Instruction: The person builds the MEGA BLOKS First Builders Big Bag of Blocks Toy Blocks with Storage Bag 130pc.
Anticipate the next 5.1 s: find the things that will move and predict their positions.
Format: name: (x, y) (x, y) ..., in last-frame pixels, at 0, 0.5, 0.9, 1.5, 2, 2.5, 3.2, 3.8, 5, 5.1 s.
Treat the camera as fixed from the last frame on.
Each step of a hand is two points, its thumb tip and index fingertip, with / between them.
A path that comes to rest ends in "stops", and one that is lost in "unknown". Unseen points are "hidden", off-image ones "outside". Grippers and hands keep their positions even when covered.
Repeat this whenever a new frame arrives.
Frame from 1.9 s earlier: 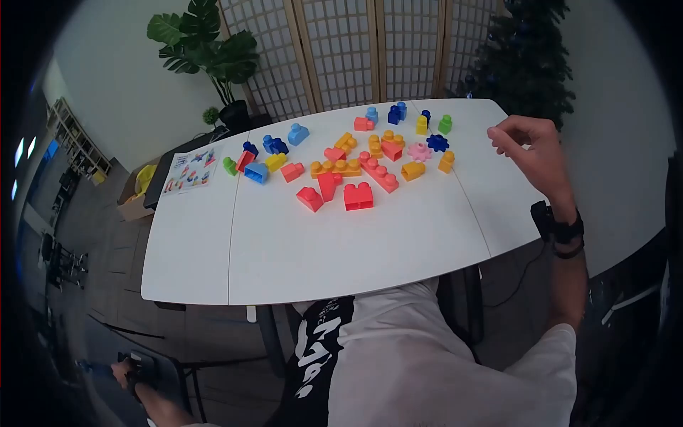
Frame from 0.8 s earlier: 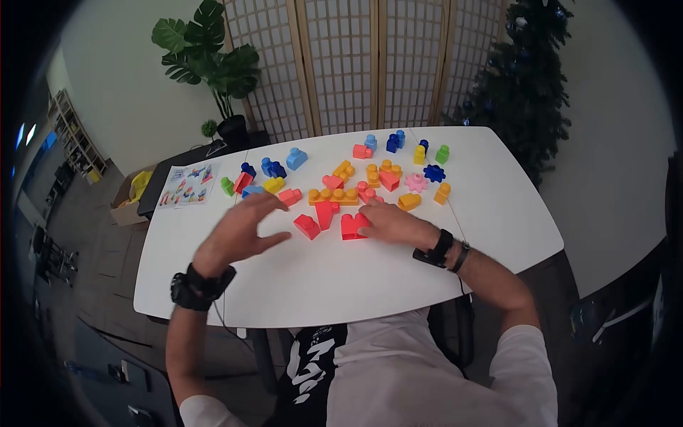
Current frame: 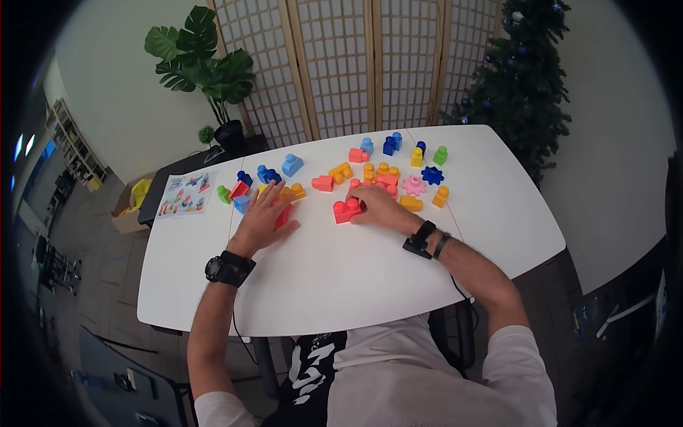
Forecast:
red two-stud block: (347, 210) (346, 213) (346, 213) (346, 213) (346, 213) (346, 213) (339, 213) (339, 222) stops
red sloped block: (282, 218) (276, 224) (271, 230) (276, 223) (290, 232) (310, 220) (315, 216) (314, 223) (314, 230) (315, 230)
red sloped block: (287, 211) (291, 221) (306, 224) (295, 228) (318, 258) (372, 202) (362, 209) (363, 218) stops
long coral four-stud block: (370, 188) (366, 190) (366, 190) (366, 190) (366, 190) (366, 190) (366, 190) (365, 187) (335, 213) (336, 214)
left hand: (294, 219)/(290, 197) (292, 235)/(284, 218) (271, 215)/(272, 189) (269, 231)/(270, 212) (286, 244)/(283, 225) (314, 229)/(311, 209) (324, 224)/(319, 209) (325, 238)/(321, 205) (318, 218)/(318, 204) (318, 218)/(318, 203)
right hand: (355, 219)/(351, 200) (369, 218)/(368, 196) (371, 211)/(374, 199) (294, 235)/(305, 217) (325, 268)/(311, 248) (371, 214)/(369, 194) (357, 219)/(354, 201) (362, 198)/(363, 183) (357, 212)/(353, 201) (356, 218)/(351, 203)

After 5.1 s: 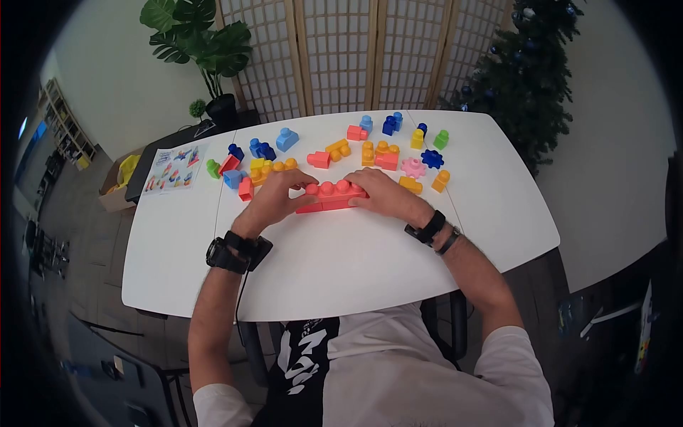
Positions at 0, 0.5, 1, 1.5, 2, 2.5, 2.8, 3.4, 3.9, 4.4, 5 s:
red two-stud block: (336, 205) (336, 205) (336, 205) (336, 205) (338, 212) (337, 213) (331, 221) stops
red sloped block: (309, 208) (311, 209) (312, 208) (310, 211) (309, 213) (308, 215) (302, 224) stops
red sloped block: (360, 197) hidden hidden hidden hidden (359, 205) (356, 212) (364, 214) stops
long coral four-stud block: (334, 192) (335, 193) (334, 192) (334, 192) (334, 198) (335, 201) (330, 207) stops
long orange four-stud block: (273, 169) (273, 169) (273, 169) (273, 169) (273, 169) (281, 169) (283, 175) (333, 182) stops
small orange one-stud block: (411, 185) (411, 185) (411, 185) (411, 185) (411, 185) (411, 185) (411, 185) (411, 185) (411, 185) (411, 185) (394, 167)
left hand: (314, 195)/(314, 180) (320, 202)/(319, 183) (322, 201)/(317, 182) (323, 204)/(318, 184) (325, 214)/(322, 190) (298, 175)/(295, 158) (267, 181)/(268, 168) (323, 186)/(325, 172) (264, 156)/(264, 149) (244, 167)/(241, 162) (294, 159)/(288, 151)

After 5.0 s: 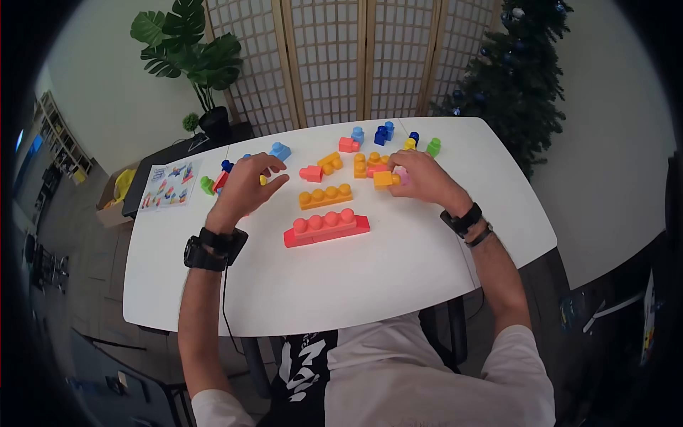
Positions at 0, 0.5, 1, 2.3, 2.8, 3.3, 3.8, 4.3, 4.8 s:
small coral one-stud block: (240, 206) (240, 206) (240, 206) (240, 206) (240, 206) (243, 203) (246, 191) (285, 161) (323, 158)
small coral one-stud block: (311, 173) (311, 173) (307, 175) (304, 189) stops
small coral one-stud block: (377, 170) (377, 170) (377, 170) (317, 186) stops
small coral one-stud block: (348, 145) (348, 145) (348, 145) (348, 145) (348, 145) (348, 144) (346, 138) (331, 186) (329, 186)
left hand: (285, 175)/(280, 168) (283, 181)/(282, 171) (304, 178)/(303, 164) (307, 198)/(308, 180) (310, 199)/(308, 176) (246, 200)/(236, 196) (250, 197)/(243, 184) (285, 166)/(282, 152) (319, 175)/(309, 137)
right hand: (391, 186)/(393, 170) (390, 196)/(392, 182) (404, 168)/(403, 160) (321, 193)/(317, 179) (320, 190)/(316, 175) (355, 143)/(356, 137) (349, 137)/(350, 129) (335, 186)/(327, 175) (324, 165)/(319, 150)

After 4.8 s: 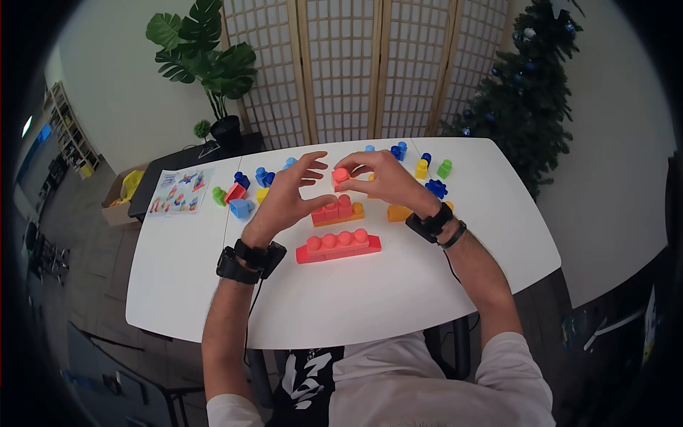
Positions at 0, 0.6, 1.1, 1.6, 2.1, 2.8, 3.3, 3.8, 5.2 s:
red two-stud block: (338, 254) (338, 254) (338, 254) (339, 252) (341, 242) (337, 226) stops
red sloped block: (308, 256) (308, 256) (308, 256) (308, 247) (308, 239) (309, 228) stops
red sloped block: (369, 247) (369, 247) (369, 247) (368, 241) (367, 232) (365, 220) stops
long coral four-stud block: (337, 241) (337, 241) (337, 241) (338, 239) (336, 228) (333, 215) stops
small coral one-stud block: (340, 178) (358, 204) (359, 205) (362, 215) (357, 213) (352, 195) stops
small coral one-stud block: (318, 213) (317, 209) (317, 207) (319, 213) (314, 215) (311, 199) stops
small coral one-stud block: (331, 211) (331, 208) (332, 207) (334, 214) (329, 214) (325, 198) (325, 198) (325, 198) hidden
orange two-stud block: (343, 179) (343, 179) (343, 179) (343, 179) (343, 179) (343, 179) (342, 179) (324, 179) (325, 203)
orange two-stud block: (375, 183) (375, 183) (375, 183) (375, 183) (375, 183) (375, 183) (377, 184) (381, 189) (342, 202)
left hand: (336, 195)/(328, 156) (317, 218)/(318, 201) (321, 216)/(322, 201) (322, 259)/(320, 204) (327, 246)/(321, 216) (311, 171)/(311, 156) (335, 187)/(347, 170) (326, 190)/(322, 166) (331, 221)/(326, 184)
right hand: (341, 185)/(336, 169) (359, 208)/(356, 195) (353, 211)/(351, 196) (358, 253)/(346, 203) (355, 239)/(344, 210) (383, 177)/(379, 167) (380, 186)/(376, 179) (380, 199)/(379, 184) (335, 221)/(330, 188)

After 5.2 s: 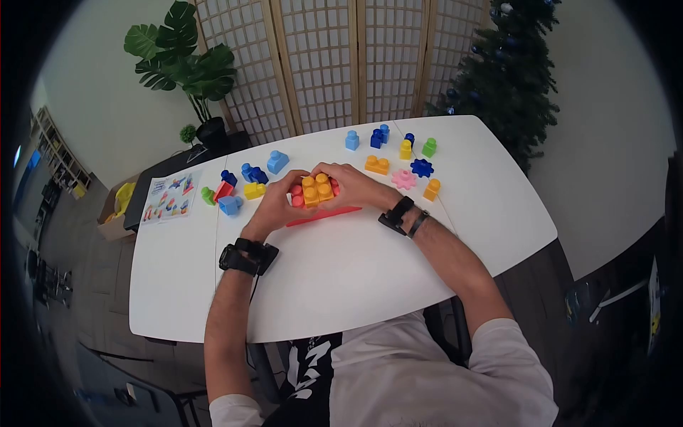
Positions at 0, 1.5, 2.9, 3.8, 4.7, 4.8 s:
orange two-stud block: (377, 164) (377, 164) (317, 160) (304, 181) (305, 176) (305, 176)
small orange one-stud block: (431, 190) (379, 160) (341, 177) stops
left hand: (318, 209)/(309, 173) (291, 190)/(289, 175) (307, 217)/(301, 190) (313, 217)/(300, 188) (282, 218)/(272, 176) (268, 208)/(258, 171)
right hand: (320, 208)/(313, 176) (379, 166)/(378, 152) (326, 160)/(321, 150) (318, 207)/(310, 162) (397, 135)/(395, 124) (412, 129)/(410, 122)

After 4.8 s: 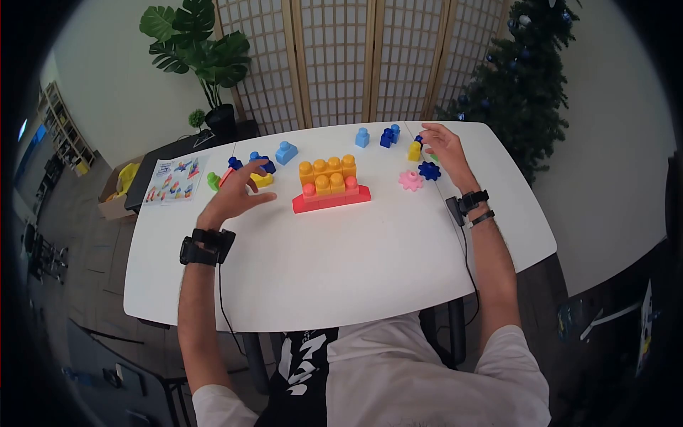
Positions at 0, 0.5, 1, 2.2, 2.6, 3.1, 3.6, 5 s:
yellow one-stud block: (261, 179) (261, 179) (261, 179) (304, 160) (304, 159) (304, 159) (305, 158) (305, 165)
yellow one-stud block: (414, 152) (414, 152) (414, 152) (388, 140) (348, 153) (347, 152) (347, 153) (352, 161)
left hand: (274, 197)/(267, 159) (223, 172)/(220, 156) (255, 184)/(257, 168) (303, 168)/(298, 148) (303, 165)/(298, 148) (308, 172)/(304, 154) (309, 174)/(303, 155) (243, 155)/(244, 146)
right hand: (423, 131)/(422, 124) (435, 133)/(432, 129) (422, 145)/(418, 134) (388, 141)/(387, 129) (349, 157)/(340, 140) (347, 166)/(343, 147) (345, 168)/(343, 147) (413, 140)/(412, 126)

